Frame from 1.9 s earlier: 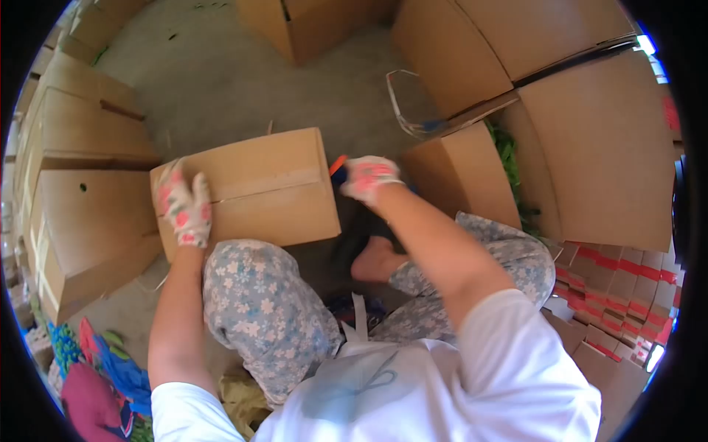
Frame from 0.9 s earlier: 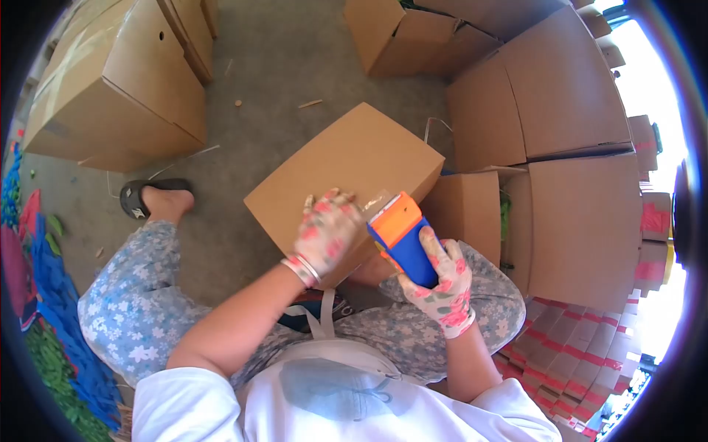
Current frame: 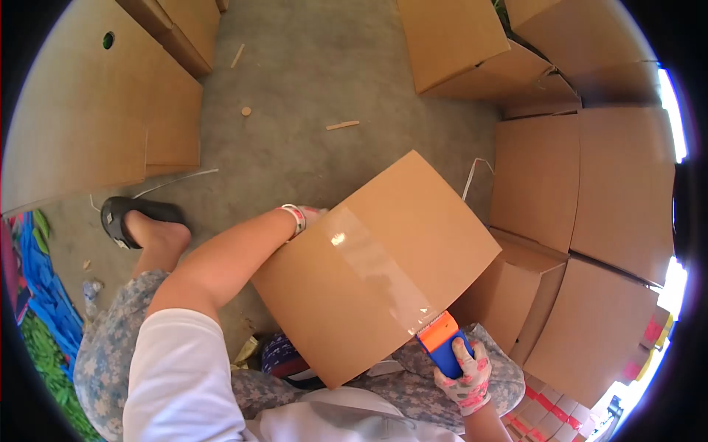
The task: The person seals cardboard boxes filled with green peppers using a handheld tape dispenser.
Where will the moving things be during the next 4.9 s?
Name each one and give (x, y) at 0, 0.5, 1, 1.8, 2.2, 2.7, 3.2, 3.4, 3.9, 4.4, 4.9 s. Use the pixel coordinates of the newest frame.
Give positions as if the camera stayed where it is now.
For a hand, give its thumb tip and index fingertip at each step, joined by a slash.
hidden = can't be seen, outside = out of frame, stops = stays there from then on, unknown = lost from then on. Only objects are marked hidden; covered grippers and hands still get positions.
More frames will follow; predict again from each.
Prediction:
blue and orange tape dispenser: (446, 345) (344, 197) (389, 256) (372, 259) (418, 363) (350, 252) (431, 367) (531, 262) (497, 215) (431, 235) (210, 248)
cardboard box: (376, 265) (334, 226) (334, 208) (331, 166) (332, 171) (331, 175) (371, 277) (383, 323) (364, 300) (295, 323) (131, 291)
left hand: (331, 215)/(324, 217) (342, 282)/(317, 222) (312, 234)/(268, 149) (272, 71)/(257, 67) (279, 84)/(261, 73) (278, 90)/(268, 82) (334, 261)/(312, 218) (363, 350)/(362, 315) (259, 287)/(293, 278) (201, 268)/(179, 234) (122, 264)/(86, 250)
right hand: (443, 365)/(455, 340) (340, 188)/(355, 167) (384, 292)/(406, 243) (368, 289)/(382, 256) (407, 396)/(408, 397) (343, 269)/(355, 240) (450, 376)/(431, 333) (561, 270)/(546, 249) (533, 216)/(510, 201) (470, 236)/(443, 220) (230, 250)/(231, 211)

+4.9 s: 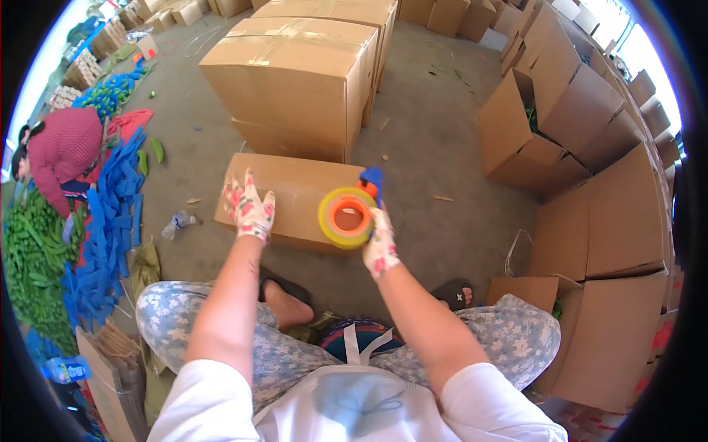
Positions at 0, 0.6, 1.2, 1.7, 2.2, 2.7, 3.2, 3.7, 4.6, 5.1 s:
blue and orange tape dispenser: (353, 209) (551, 232) (603, 272) (603, 297) (624, 304) (629, 301) (543, 321) (521, 329) (530, 330) (528, 332)
cardboard box: (293, 199) (315, 162) stops
cardboard box of green peppers: (537, 304) (537, 304) (537, 304) (529, 311) (527, 318) (525, 275) (494, 240) (463, 273) stops
left hand: (273, 195)/(248, 170) (247, 195)/(235, 191) (472, 228)/(486, 213) (519, 290)/(521, 282) (486, 303)/(487, 295) (498, 254)/(497, 244) (464, 262)/(467, 254) (451, 273)/(445, 261) (475, 312)/(491, 305) (516, 293)/(510, 275)
right hand: (371, 209)/(373, 195) (583, 242)/(558, 224) (618, 288)/(624, 260) (607, 311)/(620, 297) (630, 311)/(641, 304) (637, 315)/(648, 300) (542, 336)/(563, 317) (518, 345)/(537, 324) (525, 347)/(544, 328) (523, 346)/(540, 331)

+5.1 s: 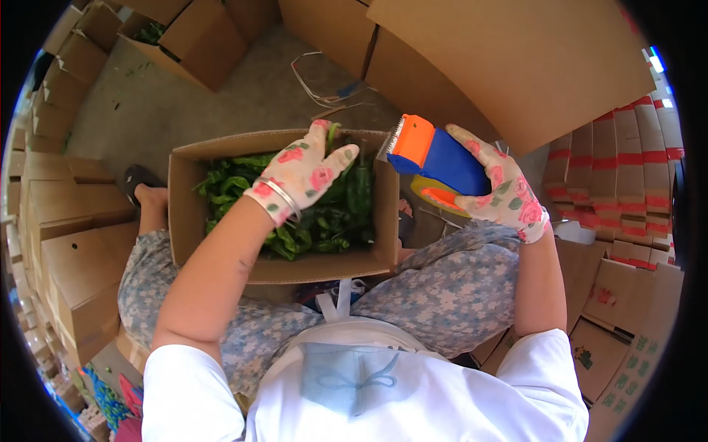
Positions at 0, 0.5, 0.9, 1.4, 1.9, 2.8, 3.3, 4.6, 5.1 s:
blue and orange tape dispenser: (436, 162) (441, 159) (444, 157) (438, 164) (441, 160) (431, 169) (333, 197) (321, 168) (330, 158)
cardboard box of green peppers: (285, 204) (285, 204) (285, 204) (285, 204) (285, 204) (285, 204) (276, 206) (293, 203) (293, 191)
left hand: (353, 148)/(326, 131) (342, 210)/(339, 177) (360, 205)/(371, 167) (292, 253)/(302, 229) (231, 203)/(224, 166) (297, 242)/(313, 200) (296, 238)/(307, 202) (197, 172)/(201, 180) (259, 241)/(252, 185)
right hand: (451, 192)/(453, 136) (446, 194)/(460, 125) (453, 189)/(461, 125) (452, 194)/(455, 133) (451, 194)/(460, 130) (450, 199)/(449, 142) (357, 216)/(347, 185) (318, 172)/(329, 134) (326, 149)/(337, 121)

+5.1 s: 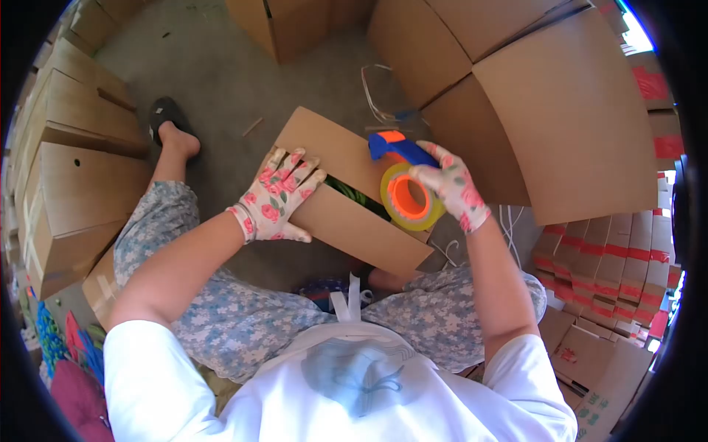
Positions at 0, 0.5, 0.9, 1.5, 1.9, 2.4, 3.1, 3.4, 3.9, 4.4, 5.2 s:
blue and orange tape dispenser: (406, 179) (368, 131) (352, 145) (361, 179) (348, 176) (341, 172) (372, 155) (373, 167) (476, 247) (444, 222) (490, 239)
cardboard box of green peppers: (348, 193) (345, 192) (336, 190) (342, 183) (342, 183) (342, 183) (391, 179) (378, 180) (395, 186) (359, 184) (395, 208)
left hand: (306, 230)/(320, 175) (319, 224)/(335, 169) (322, 218)/(326, 172) (320, 140)/(328, 160) (278, 119)/(275, 134) (290, 150)/(288, 154) (407, 122)/(398, 112) (408, 148)/(396, 142) (400, 168)/(405, 140) (283, 131)/(267, 121) (377, 118)/(376, 158)
right hand: (413, 171)/(417, 148) (391, 119)/(379, 118) (377, 177)/(369, 116) (382, 208)/(367, 165) (369, 211)/(352, 171) (364, 204)/(345, 165) (387, 181)/(373, 144) (389, 195)/(375, 160) (485, 264)/(478, 242) (446, 231)/(448, 220) (499, 277)/(512, 239)

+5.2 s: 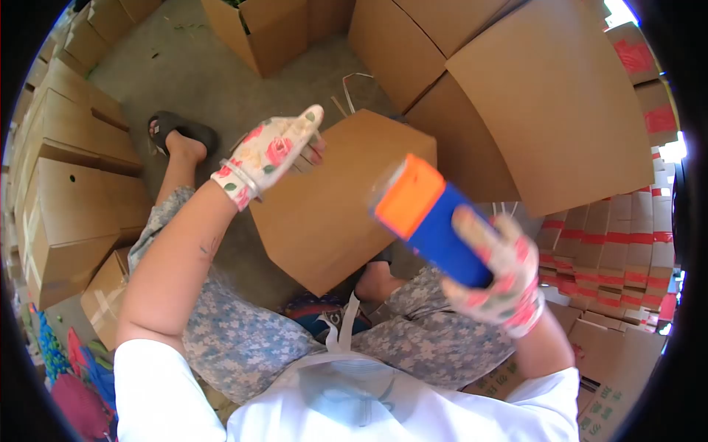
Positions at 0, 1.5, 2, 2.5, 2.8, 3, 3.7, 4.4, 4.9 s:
blue and orange tape dispenser: (434, 221) (291, 143) (371, 221) (302, 167) (329, 196) (387, 213) (372, 182) (402, 109) (78, 363)
cardboard box of green peppers: (337, 199) (290, 162) (281, 136) (256, 127) (282, 125) (279, 130) (276, 193) (101, 249) (77, 314)
left hand: (304, 107)/(316, 150) (311, 215)/(284, 169) (247, 130)/(230, 116) (208, 86)/(204, 92) (249, 125)/(236, 105) (284, 192)/(281, 149) (210, 198)/(225, 197) (81, 290)/(83, 246) (67, 347)/(73, 333)
right hand: (456, 269)/(457, 216) (281, 147)/(293, 125) (372, 256)/(378, 216) (306, 187)/(306, 164) (315, 178)/(327, 167) (385, 201)/(390, 192) (402, 178)/(390, 170) (442, 146)/(436, 108) (77, 367)/(62, 308)

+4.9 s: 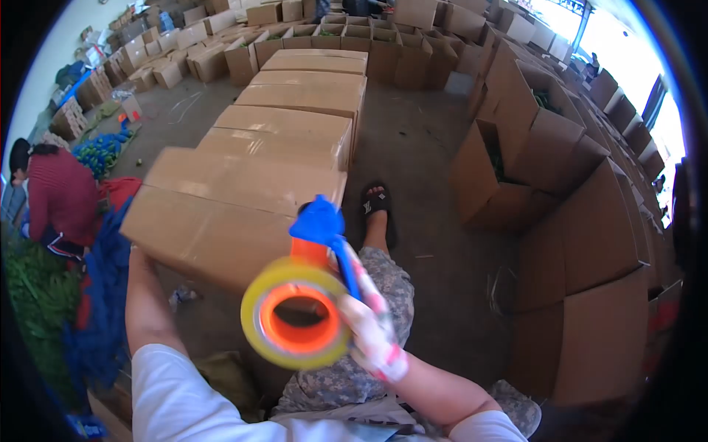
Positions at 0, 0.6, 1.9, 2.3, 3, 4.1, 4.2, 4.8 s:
blue and orange tape dispenser: (304, 287) (282, 257) (533, 360) (540, 366) (553, 378) (521, 356) (523, 357) (480, 325)
cardboard box of green peppers: (232, 221) (244, 214) (227, 193) stops
cardboard box of green peppers: (603, 337) (603, 337) (611, 336) (538, 337) (523, 330) (523, 330) (523, 330) (500, 314)
left hand: (148, 197)/(163, 200) (164, 230)/(174, 223) (624, 304)/(629, 293) (484, 357)/(488, 354) (438, 308)/(422, 288) (486, 327)/(478, 312) (482, 343)/(481, 329) (413, 257)/(406, 244)
right hand: (337, 299)/(345, 248) (302, 262)/(307, 230) (532, 367)/(544, 351) (454, 364)/(469, 346) (557, 390)/(572, 368) (518, 371)/(533, 353) (520, 371)/(534, 353) (479, 346)/(489, 325)

